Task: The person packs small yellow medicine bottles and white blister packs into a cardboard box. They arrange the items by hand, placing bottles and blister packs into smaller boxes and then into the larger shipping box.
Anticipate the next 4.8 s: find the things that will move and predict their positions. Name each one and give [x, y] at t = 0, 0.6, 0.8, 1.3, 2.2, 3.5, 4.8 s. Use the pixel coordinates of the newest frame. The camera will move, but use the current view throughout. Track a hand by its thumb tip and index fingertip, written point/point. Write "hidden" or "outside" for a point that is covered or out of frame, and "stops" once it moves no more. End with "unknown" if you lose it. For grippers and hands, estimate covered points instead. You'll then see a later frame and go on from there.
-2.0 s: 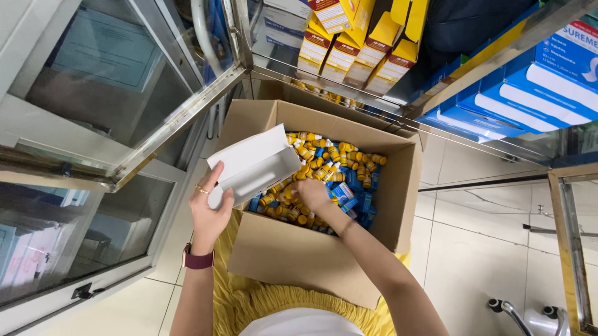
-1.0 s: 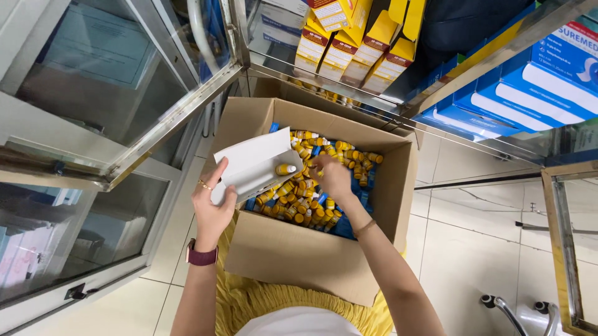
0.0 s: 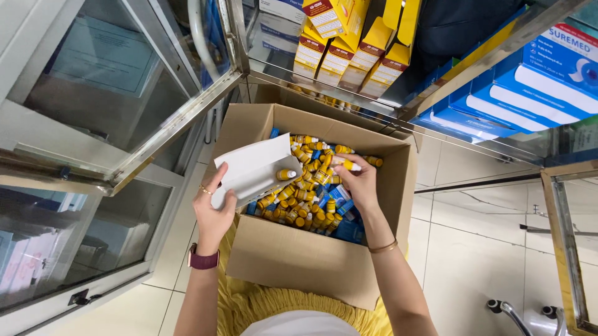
yellow medicine carton with white interior: [256, 172] [254, 173] [254, 172] [251, 175] [244, 170] [363, 167] [363, 167]
small yellow bottle with white cap: [286, 175] [284, 174] [284, 174] [283, 176] [281, 173] [379, 182] [379, 182]
small yellow bottle with white cap: [347, 164] [346, 165] [327, 170] [281, 166] [275, 163] [382, 172] [382, 172]
small yellow bottle with white cap: hidden hidden hidden hidden hidden [368, 205] [363, 180]
left hand: [229, 191]/[225, 165] [226, 192]/[222, 165] [226, 193]/[221, 165] [225, 196]/[220, 168] [216, 193]/[204, 167] [360, 215]/[363, 192] [306, 215]/[301, 204]
right hand: [334, 169]/[335, 159] [361, 151]/[344, 156] [343, 154]/[334, 158] [281, 170]/[285, 166] [314, 192]/[318, 189] [382, 205]/[382, 203] [372, 176]/[371, 176]

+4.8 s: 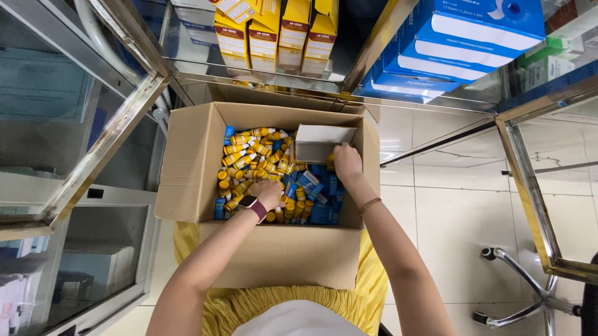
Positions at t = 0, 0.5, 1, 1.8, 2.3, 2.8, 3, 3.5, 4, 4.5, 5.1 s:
small yellow bottle with white cap: hidden [281, 189] [299, 190] [330, 150] stops
small yellow bottle with white cap: hidden hidden hidden hidden hidden [291, 204] [298, 211] [324, 165] [329, 156] [323, 157] [323, 159]
left hand: [283, 207]/[276, 197] [281, 198]/[270, 194] [299, 197]/[295, 185] [238, 179]/[237, 177] [234, 177]/[236, 179] [277, 198]/[293, 211] [289, 209]/[303, 216] [292, 203]/[287, 190] [243, 188]/[243, 185] [234, 189]/[235, 194] [238, 187]/[236, 189]
right hand: [340, 155]/[339, 154] [341, 153]/[340, 148] [309, 186]/[307, 182] [333, 156]/[337, 149] [328, 169]/[330, 164] [304, 197]/[298, 188] [307, 198]/[301, 196] [330, 167]/[328, 163] [328, 153]/[334, 153] [325, 153]/[329, 152] [315, 181]/[318, 177]

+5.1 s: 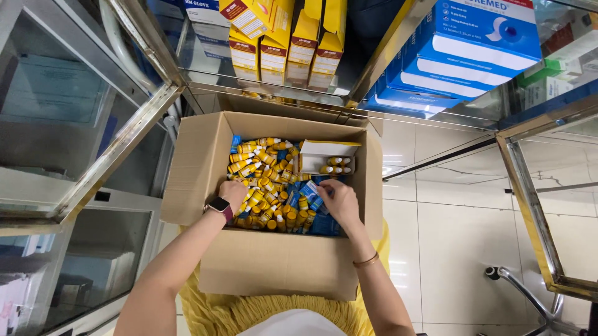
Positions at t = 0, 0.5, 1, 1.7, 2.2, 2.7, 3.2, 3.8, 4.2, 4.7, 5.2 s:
small yellow bottle with white cap: hidden [291, 198] [310, 188] [331, 156] stops
small yellow bottle with white cap: hidden hidden hidden hidden [287, 182] [305, 197] [323, 157] [322, 160] [321, 162] stops
small yellow bottle with white cap: hidden hidden hidden hidden hidden hidden hidden hidden [272, 177] [301, 205] [318, 166]
left hand: [243, 191]/[240, 194] [281, 193]/[288, 203] [289, 197]/[291, 193] [282, 178]/[280, 174] [282, 187]/[271, 188] [297, 204]/[294, 212] [269, 192]/[257, 178] [249, 192]/[247, 184] [266, 177]/[268, 177] [299, 217]/[302, 214] [295, 199]/[286, 180]
right hand: [319, 188]/[322, 184] [302, 199]/[298, 185] [320, 185]/[319, 183] [332, 153]/[336, 152] [316, 187]/[317, 181] [309, 194]/[306, 193] [327, 154]/[329, 152] [319, 164]/[322, 158] [312, 166]/[317, 161] [305, 197]/[300, 195] [323, 170]/[323, 167]

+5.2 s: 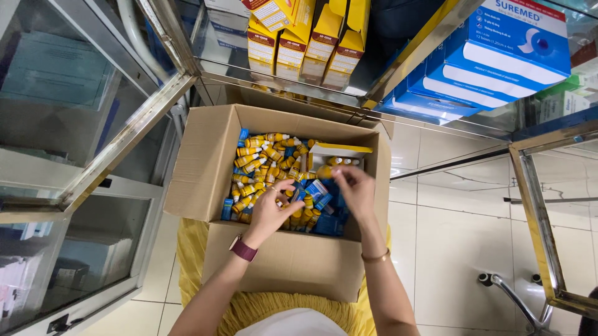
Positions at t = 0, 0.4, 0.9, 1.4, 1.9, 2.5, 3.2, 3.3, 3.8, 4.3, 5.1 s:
small yellow bottle with white cap: hidden hidden hidden [292, 184] [309, 192] [324, 168] [319, 169] stops
small yellow bottle with white cap: hidden hidden hidden hidden hidden hidden [306, 198] [309, 209] [324, 165] [323, 159] [318, 159]
left hand: [302, 204]/[294, 183] [273, 191]/[266, 179] [266, 194]/[255, 170] [283, 191]/[286, 181] [306, 203]/[302, 187] [278, 191]/[272, 184] [300, 207]/[302, 204] [306, 212]/[313, 207] [303, 209]/[299, 188] [248, 195]/[248, 195] [288, 197]/[285, 194]
right hand: [332, 175]/[332, 172] [330, 158]/[335, 159] [327, 170]/[330, 169] [312, 185]/[312, 174] [313, 185]/[313, 182] [322, 168]/[324, 165] [317, 194]/[311, 188] [319, 196]/[310, 187] [330, 162]/[331, 160] [319, 161]/[323, 158] [303, 186]/[304, 176]

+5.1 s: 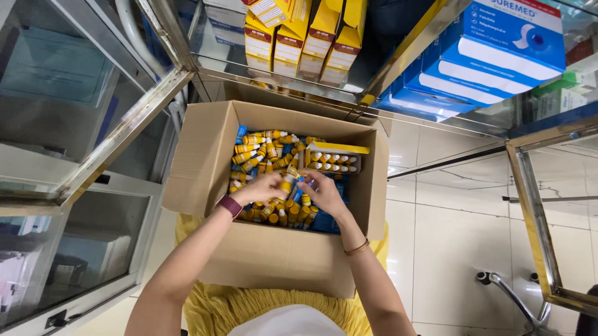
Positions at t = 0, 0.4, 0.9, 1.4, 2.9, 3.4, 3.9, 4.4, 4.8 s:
yellow medicine carton with white interior: [335, 159] [335, 159] [335, 159] [335, 159] [335, 159] [329, 156] [309, 170] [308, 175] [303, 174]
small yellow bottle with white cap: [351, 169] [351, 169] hidden hidden hidden [343, 168] [327, 184] hidden hidden
small yellow bottle with white cap: [351, 160] [351, 160] hidden hidden hidden [342, 158] [328, 176] hidden hidden
small yellow bottle with white cap: [343, 168] [343, 168] hidden hidden hidden [334, 167] [318, 183] hidden hidden
small yellow bottle with white cap: [343, 159] [343, 159] hidden hidden hidden [334, 158] [319, 174] hidden hidden
small yellow bottle with white cap: [335, 167] [335, 167] hidden hidden hidden [326, 166] [309, 181] hidden hidden
small yellow bottle with white cap: [335, 158] [335, 158] hidden hidden hidden [325, 156] [310, 172] hidden hidden
small yellow bottle with white cap: [327, 166] [327, 166] hidden hidden hidden [317, 164] [300, 179] hidden hidden
small yellow bottle with white cap: [325, 157] [325, 157] hidden hidden hidden [317, 155] [301, 170] hidden hidden
small yellow bottle with white cap: [317, 165] [317, 165] hidden hidden hidden hidden [292, 177] hidden hidden
small yellow bottle with white cap: [316, 156] [316, 156] hidden hidden hidden hidden [292, 168] hidden hidden
small yellow bottle with white cap: [286, 186] [305, 194] [314, 162] hidden hidden hidden hidden hidden hidden
small yellow bottle with white cap: hidden hidden hidden hidden [317, 157] [300, 162] [283, 166] hidden hidden
left hand: [286, 194]/[283, 192] [305, 202]/[302, 191] [280, 179]/[275, 175] [278, 176]/[266, 175] [301, 172]/[300, 171] [317, 164]/[303, 149] [288, 179]/[280, 162] [282, 172]/[281, 159] [273, 177]/[277, 159]
right hand: [301, 183]/[302, 173] [307, 190]/[306, 187] [314, 160]/[317, 158] [315, 168]/[317, 160] [315, 158]/[317, 152] [349, 158]/[350, 138] [333, 157]/[337, 154] [320, 183]/[320, 162] [314, 189]/[319, 167]

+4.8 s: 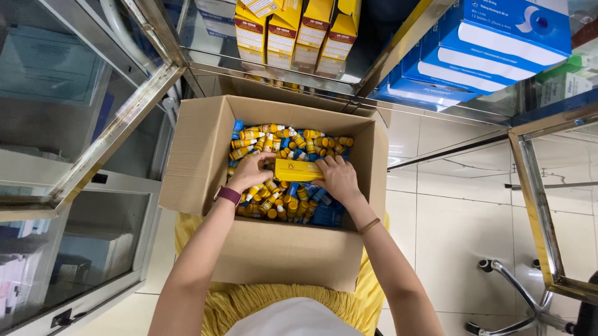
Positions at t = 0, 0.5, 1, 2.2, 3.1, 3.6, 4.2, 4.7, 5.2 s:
yellow medicine carton with white interior: [301, 171] [297, 170] [297, 171] [241, 146] [355, 46] [349, 47] stops
yellow medicine carton with white interior: [338, 41] [338, 41] [338, 41] [355, 33] [340, 206] [325, 187] [301, 160] stops
left hand: [270, 174]/[274, 156] [282, 181]/[290, 162] [275, 182]/[291, 151] [239, 175]/[216, 162] [368, 76]/[333, 67] [350, 102]/[333, 87] [288, 173]/[270, 151] [268, 153]/[271, 155] [290, 195]/[276, 194]
right hand: [313, 185]/[317, 163] [307, 183]/[311, 152] [319, 175]/[312, 151] [343, 85]/[375, 52] [354, 233]/[369, 209] [344, 210]/[355, 182] [329, 148]/[322, 151] [331, 143]/[330, 148] [328, 148]/[330, 147]

